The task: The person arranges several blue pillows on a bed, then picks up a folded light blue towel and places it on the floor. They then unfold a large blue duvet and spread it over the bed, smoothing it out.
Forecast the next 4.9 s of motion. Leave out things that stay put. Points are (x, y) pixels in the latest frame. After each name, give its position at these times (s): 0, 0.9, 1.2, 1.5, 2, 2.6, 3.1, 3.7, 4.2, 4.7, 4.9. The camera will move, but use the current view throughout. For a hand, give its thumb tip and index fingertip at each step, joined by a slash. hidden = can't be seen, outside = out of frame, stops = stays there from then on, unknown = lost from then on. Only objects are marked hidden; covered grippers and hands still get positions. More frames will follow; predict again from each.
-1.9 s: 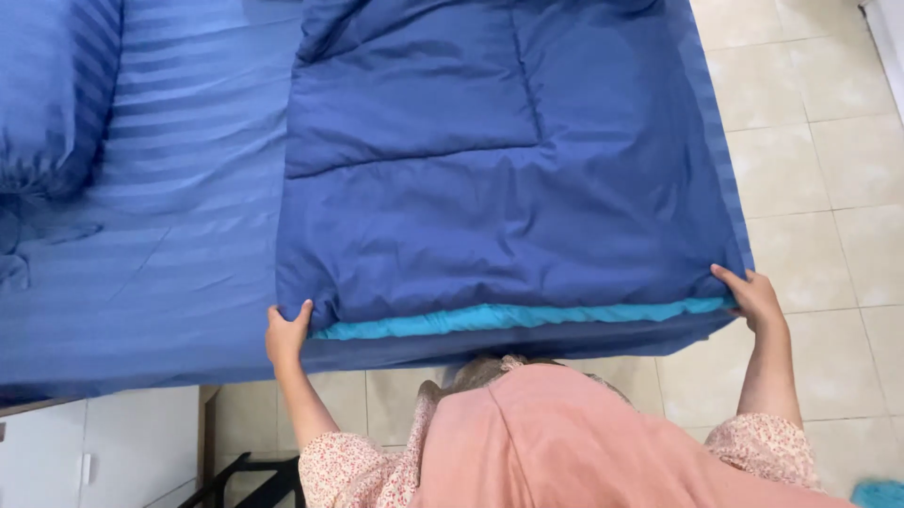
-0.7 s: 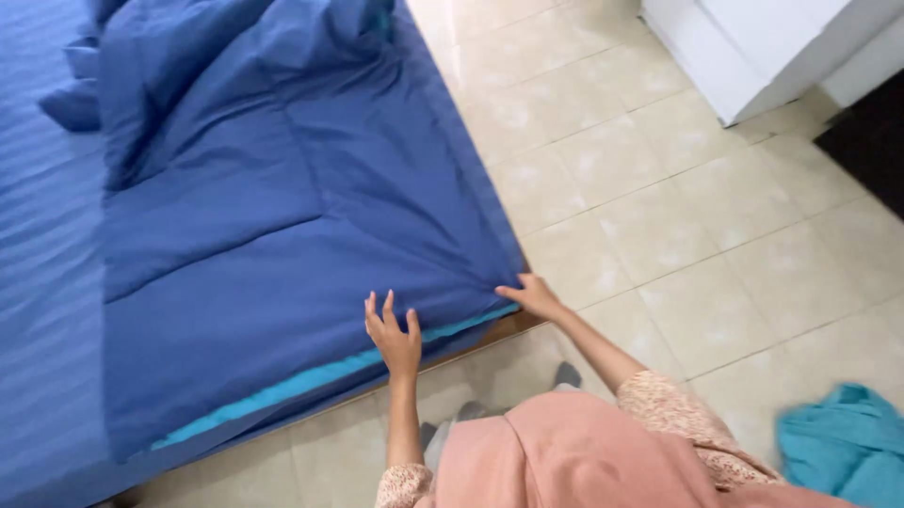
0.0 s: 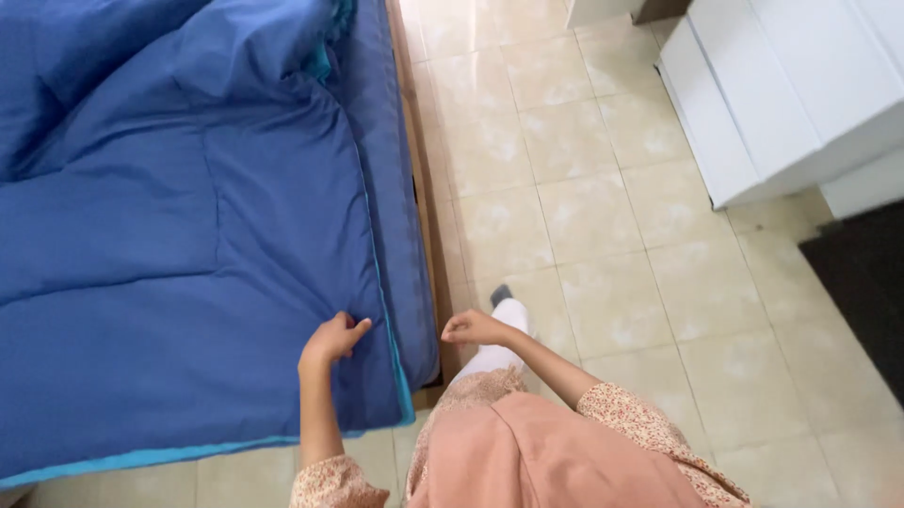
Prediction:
blue duvet with turquoise lining: (191, 226) (103, 282) (111, 234) (148, 207) (162, 318) (119, 348) (221, 299) (152, 216) (128, 244) (178, 281) (151, 252)
left hand: (369, 322)/(352, 329) (255, 181)/(249, 159) (133, 237)/(119, 245) (212, 253)/(195, 258) (275, 262)/(249, 272) (52, 492)/outside (307, 190)/(263, 207) (61, 205)/(23, 236) (194, 139)/(119, 134) (231, 188)/(225, 189) (139, 172)/(140, 172)
right hand: (443, 340)/(445, 342) (397, 168)/(395, 170) (354, 105)/(354, 99) (314, 56)/(327, 38) (240, 157)/(195, 164) (226, 173)/(200, 165) (136, 117)/(86, 86) (271, 68)/(258, 83) (226, 67)/(224, 67) (229, 138)/(223, 136) (206, 87)/(216, 91)

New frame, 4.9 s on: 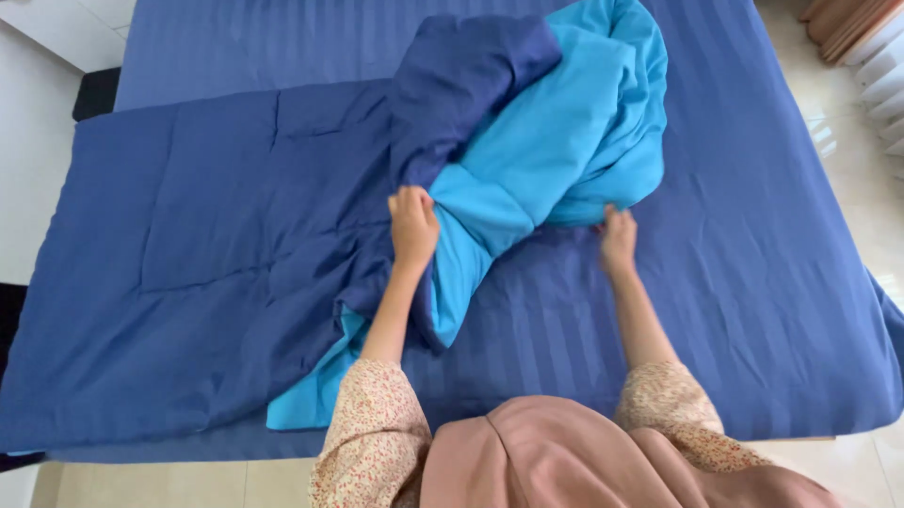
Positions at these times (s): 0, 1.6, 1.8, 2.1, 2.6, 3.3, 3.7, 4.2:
blue duvet with turquoise lining: (360, 219) (437, 230) (467, 251) (489, 249) (452, 246) (352, 285) (326, 276) (323, 327)
left hand: (428, 200)/(426, 202) (419, 325)/(412, 317) (512, 376)/(507, 381) (509, 360)/(500, 357) (473, 392)/(445, 387) (395, 306)/(376, 296) (420, 412)/(417, 403) (413, 328)/(386, 315)

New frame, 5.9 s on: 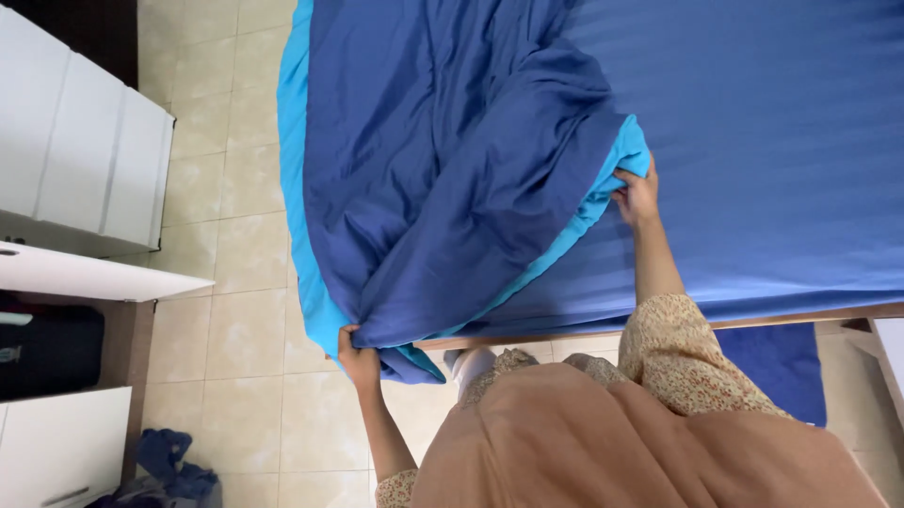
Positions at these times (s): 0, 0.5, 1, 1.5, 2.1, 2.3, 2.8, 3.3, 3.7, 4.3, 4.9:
blue duvet with turquoise lining: (445, 169) (365, 259) (350, 246) (368, 269) (371, 276) (354, 279) (375, 275) (361, 271) (359, 286) (358, 287) (381, 279)
left hand: (365, 337)/(360, 324) (313, 422)/(296, 389) (268, 421)/(250, 407) (215, 459)/(214, 426) (280, 345)/(257, 353) (213, 340)/(195, 341) (225, 357)/(212, 364) (145, 289)/(144, 283) (211, 375)/(182, 374) (147, 428)/(141, 435) (197, 424)/(208, 424)
right hand: (626, 172)/(642, 144) (570, 330)/(572, 306) (506, 304)/(507, 291) (588, 359)/(600, 341) (517, 282)/(536, 274) (536, 268)/(544, 268) (560, 326)/(565, 328) (548, 273)/(558, 272) (559, 341)/(559, 344) (584, 298)/(581, 307) (560, 356)/(563, 362)

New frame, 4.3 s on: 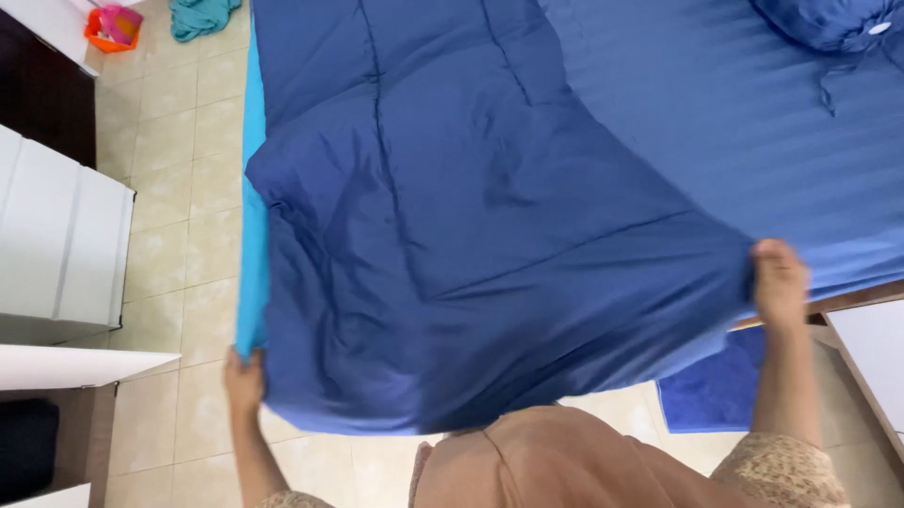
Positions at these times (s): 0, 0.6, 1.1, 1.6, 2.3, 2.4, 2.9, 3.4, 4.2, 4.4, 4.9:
blue duvet with turquoise lining: (459, 219) (480, 205) (487, 193) (504, 158) (608, 142) (612, 138) (549, 160) (402, 229) (503, 193) (482, 177) (515, 199)
left hand: (258, 349)/(254, 354) (302, 349)/(310, 345) (269, 281)/(265, 267) (355, 305)/(344, 296) (441, 216)/(432, 206) (451, 214)/(433, 201) (464, 282)/(441, 268) (315, 386)/(305, 386) (328, 360)/(318, 364) (348, 347)/(339, 356) (289, 333)/(294, 334)
right hand: (750, 249)/(741, 257) (689, 307)/(687, 310) (687, 312)/(697, 320) (648, 308)/(657, 302) (681, 321)/(686, 316) (680, 322)/(684, 317) (664, 309)/(671, 302) (600, 263)/(622, 245) (792, 251)/(785, 257) (699, 297)/(692, 298) (722, 323)/(736, 322)

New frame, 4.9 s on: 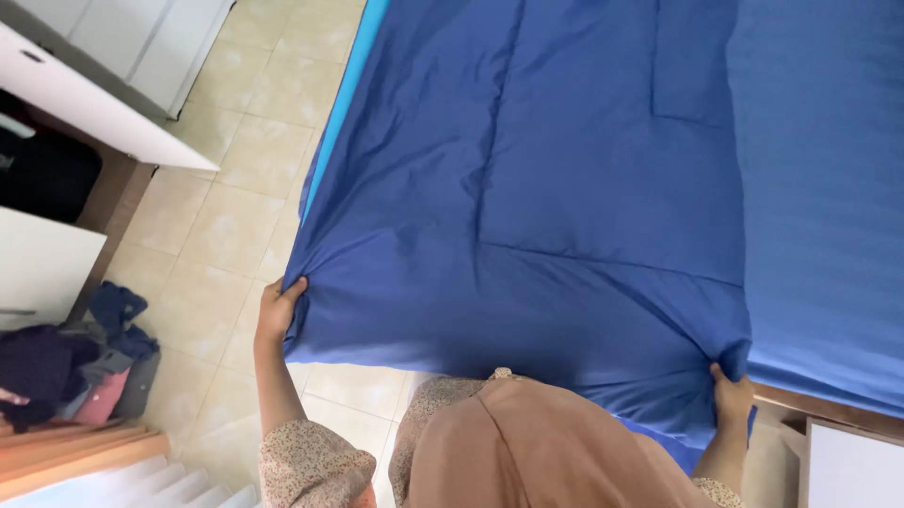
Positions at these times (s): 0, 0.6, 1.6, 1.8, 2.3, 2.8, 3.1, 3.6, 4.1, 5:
blue duvet with turquoise lining: (537, 198) (552, 181) (672, 294) (688, 319) (780, 302) (768, 242) (750, 196) (757, 164) (821, 112) (841, 15)
left hand: (305, 276)/(309, 278) (350, 366)/(351, 367) (385, 317)/(386, 320) (405, 299)/(408, 301) (537, 210)/(546, 201) (615, 125)/(660, 124) (623, 46)/(643, 53) outside outside outside
right hand: (711, 359)/(726, 361) (539, 251)/(558, 234) (511, 333)/(528, 324) (501, 390)/(513, 378) (571, 307)/(629, 313) (579, 326)/(614, 347) (552, 283)/(568, 301) (541, 195)/(600, 206) (621, 114)/(671, 101) (681, 32)/(711, 30)

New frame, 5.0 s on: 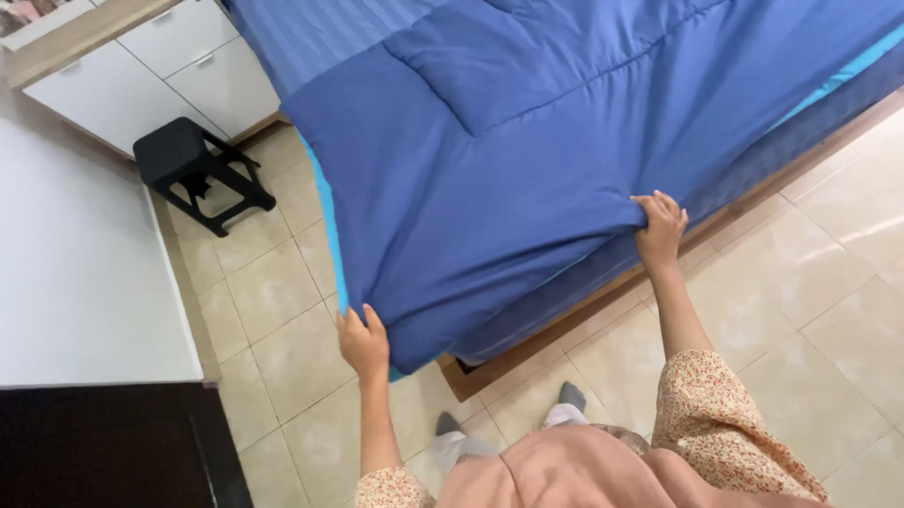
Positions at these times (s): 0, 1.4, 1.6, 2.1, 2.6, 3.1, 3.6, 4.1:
blue duvet with turquoise lining: (551, 141) (599, 167) (587, 147) (629, 140) (615, 171) stops
left hand: (371, 299)/(361, 303) (375, 157)/(362, 127) (378, 128)/(372, 92) (362, 25)/(374, 1) (368, 122)/(388, 108) (380, 157)/(388, 140) (454, 162)/(462, 135) (424, 180)/(436, 165)
right hand: (644, 220)/(635, 198) (538, 320)/(582, 336) (543, 336)/(576, 355) (665, 404)/(678, 413) (584, 400)/(597, 410) (558, 398)/(584, 415) (491, 219)/(518, 213) (505, 250)/(531, 250)

